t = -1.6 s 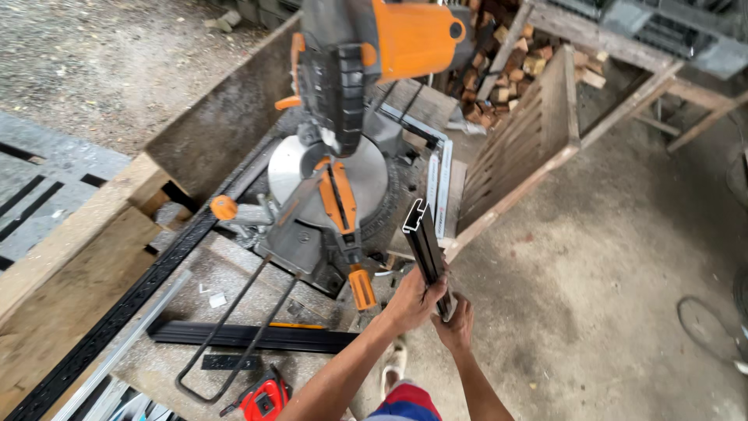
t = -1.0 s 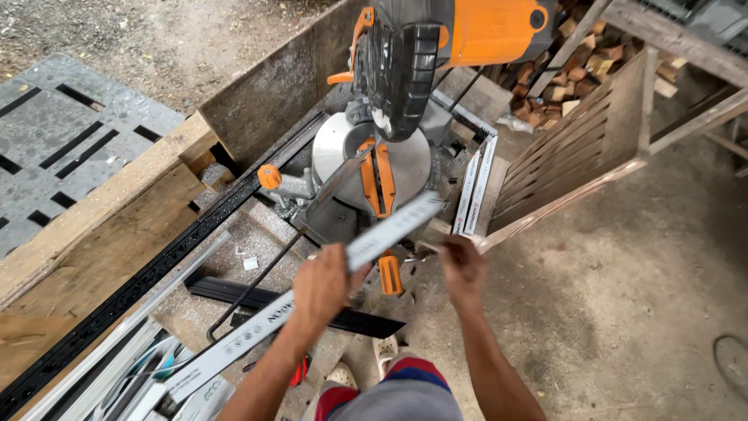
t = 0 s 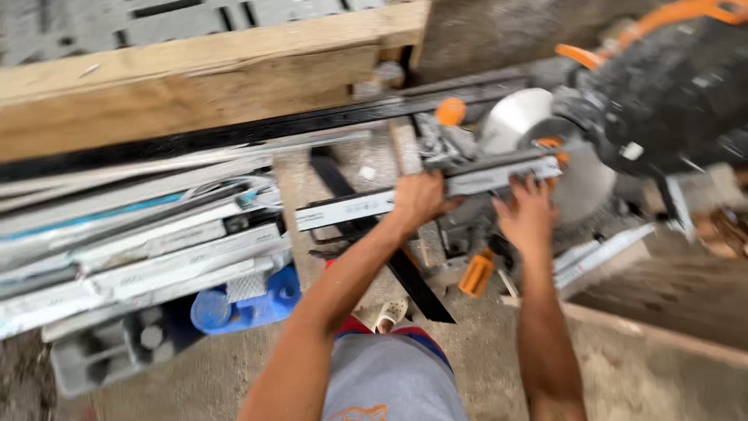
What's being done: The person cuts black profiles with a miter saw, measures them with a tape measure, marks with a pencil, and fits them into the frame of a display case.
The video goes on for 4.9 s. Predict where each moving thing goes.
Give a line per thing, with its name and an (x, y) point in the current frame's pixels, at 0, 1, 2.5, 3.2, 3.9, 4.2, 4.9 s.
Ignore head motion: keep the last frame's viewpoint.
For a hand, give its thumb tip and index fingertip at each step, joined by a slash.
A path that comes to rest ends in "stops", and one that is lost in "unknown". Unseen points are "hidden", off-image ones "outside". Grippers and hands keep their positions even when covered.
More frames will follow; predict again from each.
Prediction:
black profile with white label film: (427, 193) (410, 194) (415, 196) stops
orange and black miter saw head: (666, 99) hidden (641, 211) (668, 195) (667, 186) (661, 184) (640, 189)

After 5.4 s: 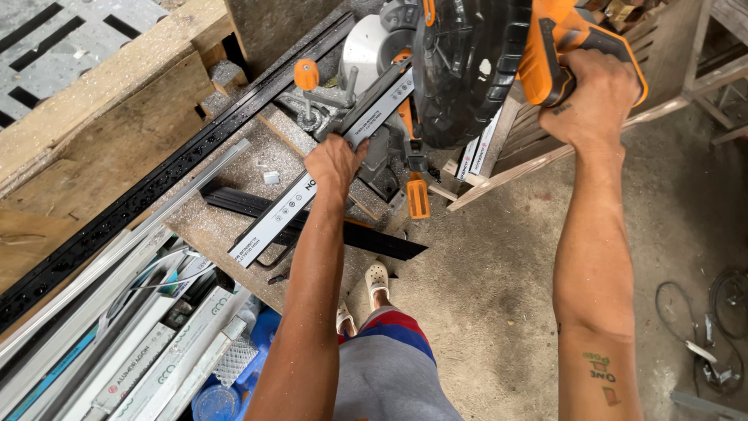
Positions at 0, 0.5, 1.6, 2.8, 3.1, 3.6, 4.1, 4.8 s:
orange and black miter saw head: (479, 58) (477, 63) (469, 74) (463, 72) (460, 73) stops
right hand: (563, 95)/(561, 78) (552, 105)/(557, 81) (541, 105)/(550, 80) (532, 112)/(544, 88) (530, 111)/(543, 88) (530, 118)/(542, 92) (523, 122)/(541, 93) (522, 122)/(541, 101)

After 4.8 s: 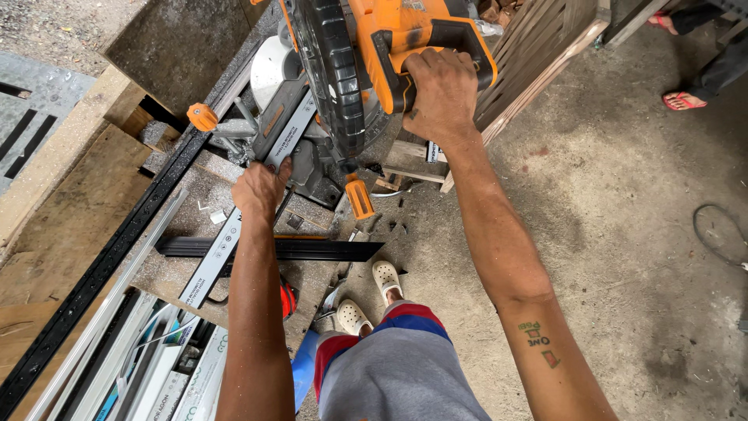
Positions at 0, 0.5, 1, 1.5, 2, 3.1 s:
black profile with white label film: (254, 191) (233, 237) (215, 350) (231, 358) (293, 364) (346, 320)
orange and black miter saw head: (339, 72) (343, 61) (340, 3) (342, 0) (327, 18) hidden
left hand: (292, 159)/(264, 184) (279, 195)/(249, 206) (244, 346)/(233, 336) (256, 360)/(221, 362) (299, 384)/(298, 376) (364, 337)/(347, 345)
right hand: (411, 101)/(416, 76) (417, 94)/(413, 65) outside outside (352, 235)/(344, 219) (351, 238)/(336, 235)

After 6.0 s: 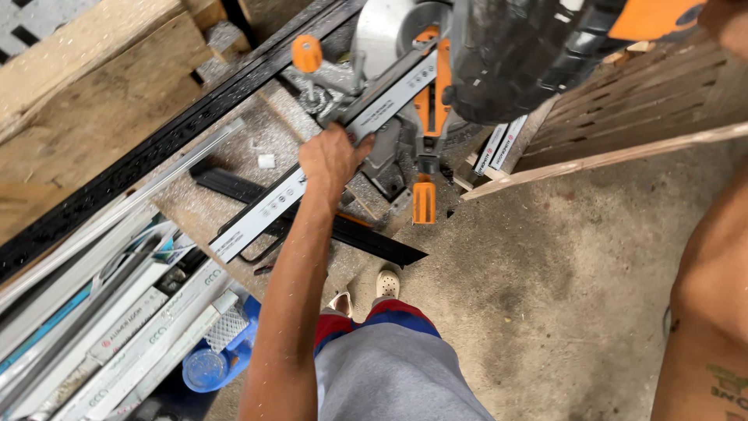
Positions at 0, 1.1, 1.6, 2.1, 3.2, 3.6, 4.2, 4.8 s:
orange and black miter saw head: hidden (520, 75) (517, 78) (527, 74) (487, 97) (456, 109) (445, 106) (439, 108)

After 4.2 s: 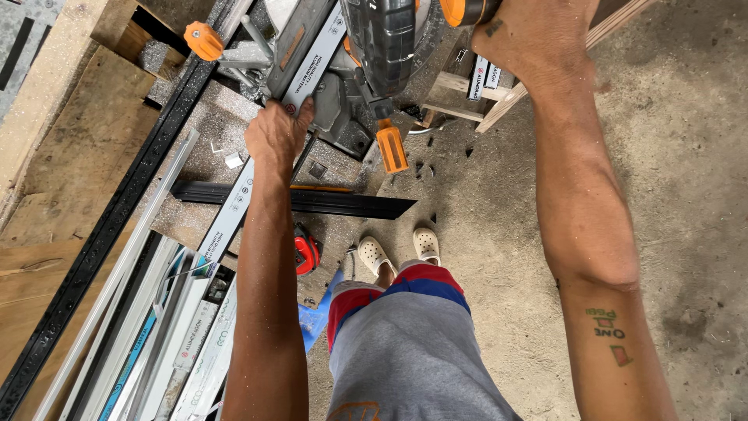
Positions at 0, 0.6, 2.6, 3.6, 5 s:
black profile with white label film: (271, 138) (271, 137) (241, 277) (380, 201) (358, 40)
orange and black miter saw head: (386, 37) (382, 43) outside outside outside
left hand: (313, 101)/(282, 127) (312, 100)/(280, 126) (254, 283)/(234, 278) (384, 216)/(384, 234) (316, 261)/(276, 245)
right hand: (504, 21)/(505, 11) (490, 29)/(501, 21) outside (446, 99)/(445, 75) (334, 194)/(325, 185)

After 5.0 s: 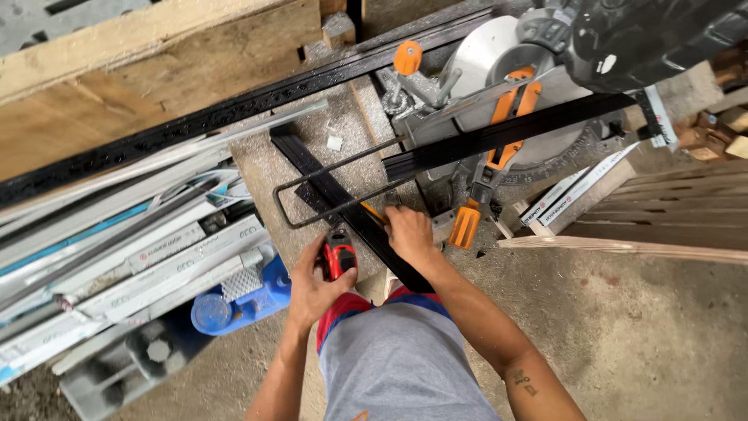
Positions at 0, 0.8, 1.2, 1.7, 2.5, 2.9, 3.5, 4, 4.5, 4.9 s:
black profile with white label film: (505, 134) (505, 134) (505, 134) (493, 143) (496, 136) stops
red tape measure: (339, 257) (371, 247) (354, 197) (353, 188) (363, 183) (362, 185) (360, 185) (360, 186) (373, 242) (348, 274)
orange pencil: (373, 212) (544, 206) (591, 131) (577, 113) (507, 179) (433, 192) (428, 191) (434, 188) (553, 207) (399, 252)
left hand: (351, 273)/(323, 235) (390, 267)/(398, 222) (375, 208)/(368, 179) (375, 203)/(368, 167) (378, 206)/(379, 164) (376, 206)/(377, 165) (376, 208)/(376, 166) (377, 207)/(378, 168) (386, 263)/(386, 228) (359, 286)/(349, 235)
right hand: (392, 226)/(390, 214) (519, 232)/(524, 217) (568, 124)/(563, 134) (558, 117)/(556, 133) (500, 167)/(476, 171) (400, 184)/(403, 181) (398, 183)/(403, 180) (404, 182)/(406, 178) (564, 194)/(541, 184) (391, 250)/(384, 252)

